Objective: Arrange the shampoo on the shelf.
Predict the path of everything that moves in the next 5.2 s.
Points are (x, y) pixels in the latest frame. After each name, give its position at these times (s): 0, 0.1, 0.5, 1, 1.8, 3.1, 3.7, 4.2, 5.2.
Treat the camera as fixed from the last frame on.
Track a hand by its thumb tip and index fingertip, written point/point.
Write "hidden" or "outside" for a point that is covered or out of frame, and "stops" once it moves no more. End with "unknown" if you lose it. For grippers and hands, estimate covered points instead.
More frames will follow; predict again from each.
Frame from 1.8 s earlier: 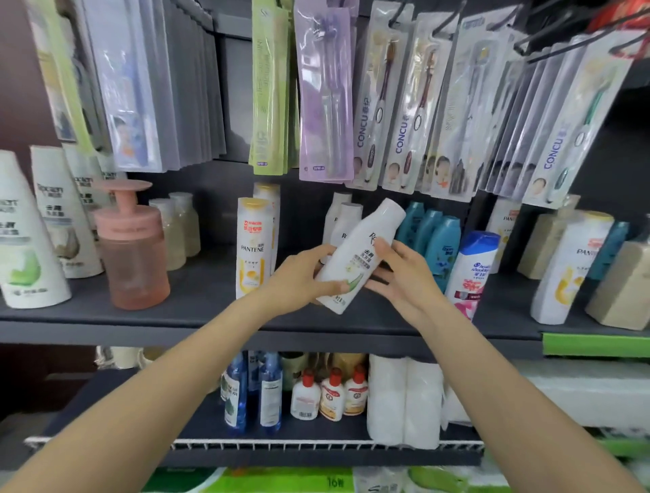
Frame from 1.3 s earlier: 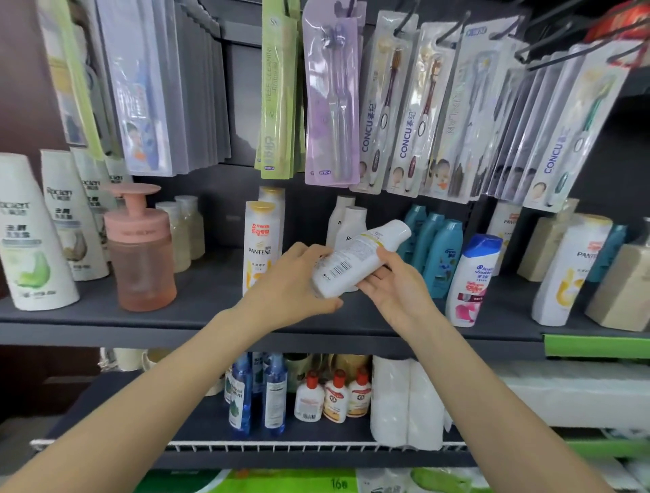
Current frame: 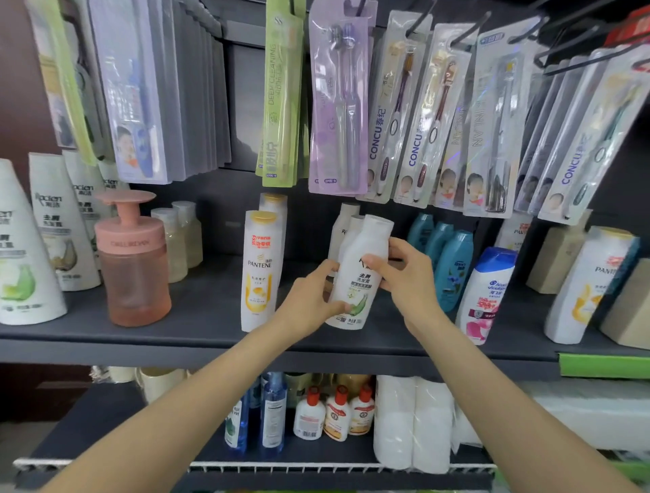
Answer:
small white Racien shampoo bottle: (360, 274) (362, 275) (365, 285) (376, 281) (377, 283) (460, 350) (460, 350) (460, 350) (369, 286)
small white Racien shampoo bottle: (347, 244) (347, 244) (347, 244) (347, 244) (401, 270) outside outside (628, 463) (424, 267)
left hand: (352, 306)/(347, 271) (354, 303)/(350, 264) (359, 300)/(353, 263) (373, 251)/(377, 220) (373, 259)/(377, 229) outside/(576, 469) outside/(621, 492) outside/(496, 418) (372, 245)/(373, 228)
right hand: (365, 257)/(372, 238) (365, 259)/(373, 237) (365, 269)/(373, 254) (375, 233)/(374, 222) (393, 246)/(400, 241) outside outside (632, 381)/(583, 354) (417, 244)/(432, 238)

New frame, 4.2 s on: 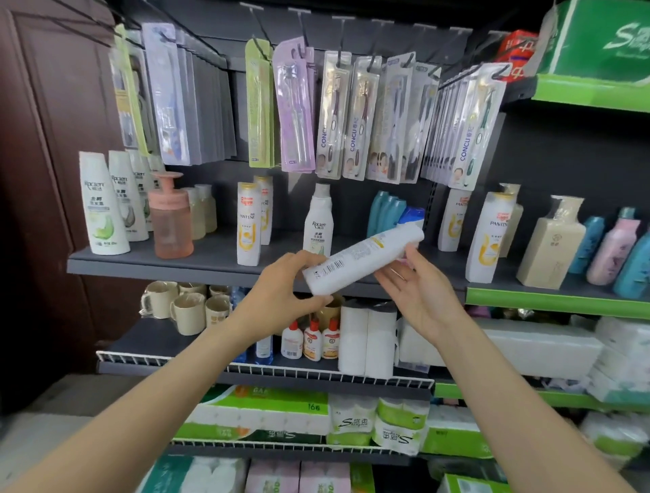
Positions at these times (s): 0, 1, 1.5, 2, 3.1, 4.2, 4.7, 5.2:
small white Racien shampoo bottle: (364, 259) (348, 216) (333, 220) (330, 215) (324, 204) (314, 207) stops
small white Racien shampoo bottle: (321, 192) (321, 192) (321, 192) (321, 192) (330, 200) (354, 240) (364, 243) (325, 223)
left hand: (329, 297)/(330, 258) (317, 203)/(320, 193) (317, 204)/(319, 198) (315, 193)/(322, 188) (316, 196)/(319, 192) (315, 211)/(317, 208) (338, 253)/(349, 277) (305, 241)/(310, 241)
right hand: (402, 245)/(388, 237) (348, 203)/(360, 199) (327, 212)/(335, 207) (332, 209)/(331, 203) (327, 202)/(330, 200) (363, 217)/(365, 221) (387, 225)/(380, 230) (349, 206)/(341, 210)

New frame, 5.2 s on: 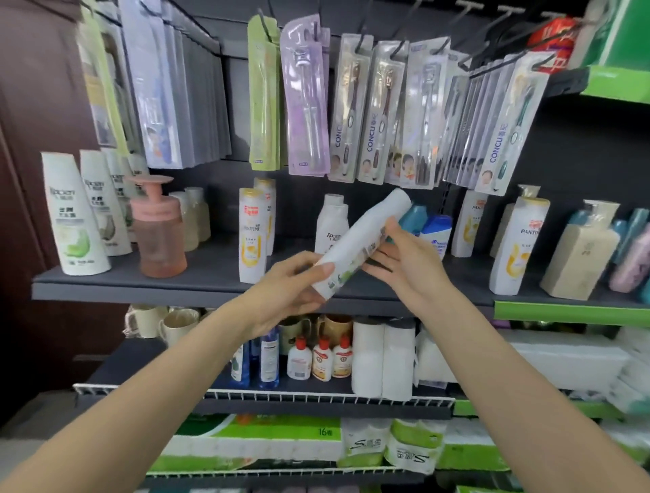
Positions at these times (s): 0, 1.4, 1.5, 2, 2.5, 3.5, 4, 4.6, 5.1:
small white Racien shampoo bottle: (328, 211) (328, 211) (328, 211) (328, 211) (337, 210) (341, 222) (338, 223) (330, 219) (330, 219)
small white Racien shampoo bottle: (361, 244) (331, 228) (349, 226) (362, 224) (352, 222) (337, 216) (334, 215) (328, 205) (328, 205)
left hand: (336, 268)/(339, 264) (298, 232)/(307, 233) (302, 214)/(310, 213) (319, 202)/(327, 191) (323, 206)/(332, 194) (324, 209)/(333, 194) (322, 210)/(333, 193) (313, 213)/(324, 207) (264, 226)/(269, 221)
right hand: (384, 221)/(373, 225) (347, 210)/(349, 206) (362, 206)/(365, 202) (363, 214)/(367, 210) (355, 214)/(358, 207) (338, 218)/(336, 209) (337, 218)/(335, 211) (357, 217)/(353, 217) (325, 241)/(317, 242)

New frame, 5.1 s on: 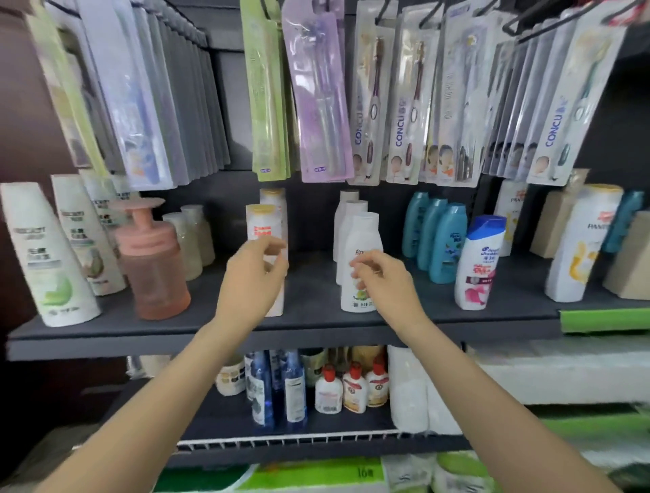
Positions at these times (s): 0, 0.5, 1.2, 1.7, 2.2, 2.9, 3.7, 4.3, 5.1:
white and gold Pantene shampoo bottle: (265, 256) (265, 262) (251, 240) (250, 244) (246, 241) (258, 252) (269, 258) (262, 257) (257, 256)
white and gold Pantene shampoo bottle: (276, 219) (276, 219) (276, 219) (276, 219) (276, 219) (276, 219) (276, 219) (276, 219) (270, 234)
left hand: (282, 251)/(287, 243) (249, 257)/(248, 226) (227, 273)/(234, 247) (215, 278)/(217, 237) (207, 275)/(204, 232) (231, 273)/(237, 252) (262, 251)/(270, 230) (258, 246)/(261, 226) (270, 212)/(269, 184)
right hand: (357, 262)/(348, 264) (264, 234)/(275, 217) (271, 206)/(261, 210) (277, 225)/(276, 224) (277, 234)/(265, 224) (292, 223)/(289, 222) (263, 232)/(283, 212) (265, 232)/(274, 216) (262, 218)/(259, 202)

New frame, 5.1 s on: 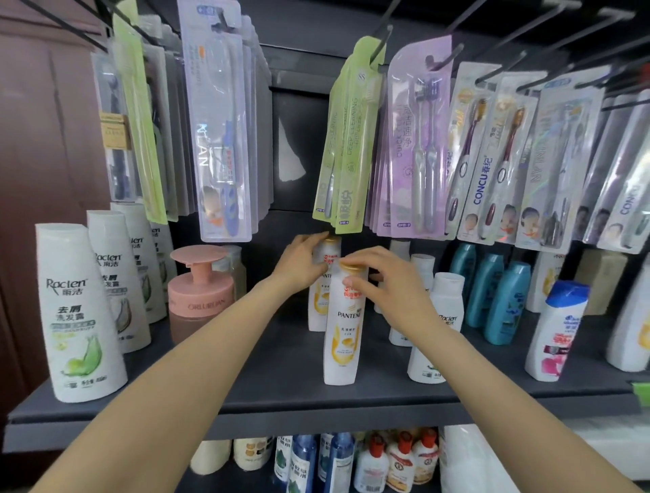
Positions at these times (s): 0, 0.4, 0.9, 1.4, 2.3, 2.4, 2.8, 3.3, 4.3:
white and gold Pantene shampoo bottle: (323, 285) (323, 288) (300, 298) (296, 311) (303, 275) (304, 275) (307, 274) (314, 293) (297, 299)
left hand: (330, 262)/(327, 230) (340, 266)/(330, 248) (311, 264)/(303, 240) (306, 245)/(290, 221) (272, 328)/(268, 273) (267, 327)/(267, 268) (274, 325)/(271, 268) (290, 330)/(301, 295) (305, 287)/(293, 264)
right hand: (344, 277)/(338, 257) (345, 278)/(340, 259) (341, 278)/(336, 255) (265, 299)/(304, 221) (329, 272)/(324, 253) (331, 277)/(328, 257) (343, 272)/(338, 253) (353, 249)/(357, 221) (343, 272)/(340, 251)

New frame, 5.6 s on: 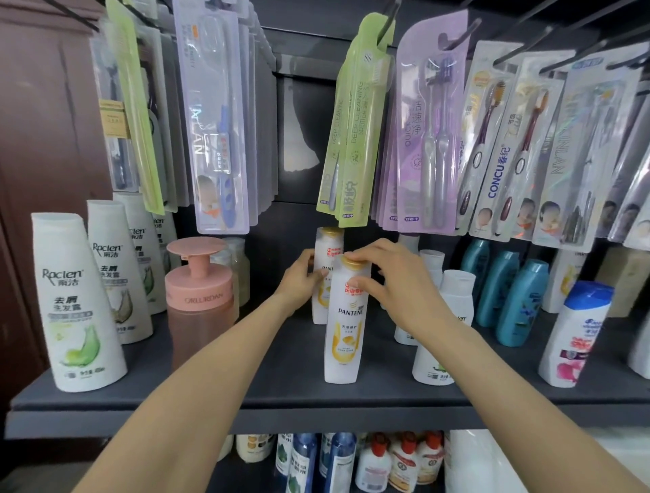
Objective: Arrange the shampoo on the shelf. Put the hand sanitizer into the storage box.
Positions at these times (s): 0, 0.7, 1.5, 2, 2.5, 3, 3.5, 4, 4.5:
pink pump bottle of hand sanitizer: (187, 322) (187, 322) (187, 322) (180, 318) (182, 332) (168, 351) (258, 382) outside outside
left hand: (329, 268)/(325, 254) (319, 267)/(308, 251) (175, 312)/(164, 278) (183, 299)/(172, 260) (173, 299)/(177, 273) (148, 300)/(159, 286) (257, 331)/(256, 302) outside outside
right hand: (349, 278)/(343, 249) (353, 277)/(345, 248) (206, 308)/(244, 277) (155, 341)/(209, 306) (155, 360)/(215, 303) (137, 386)/(205, 320) (225, 408)/(281, 349) outside outside

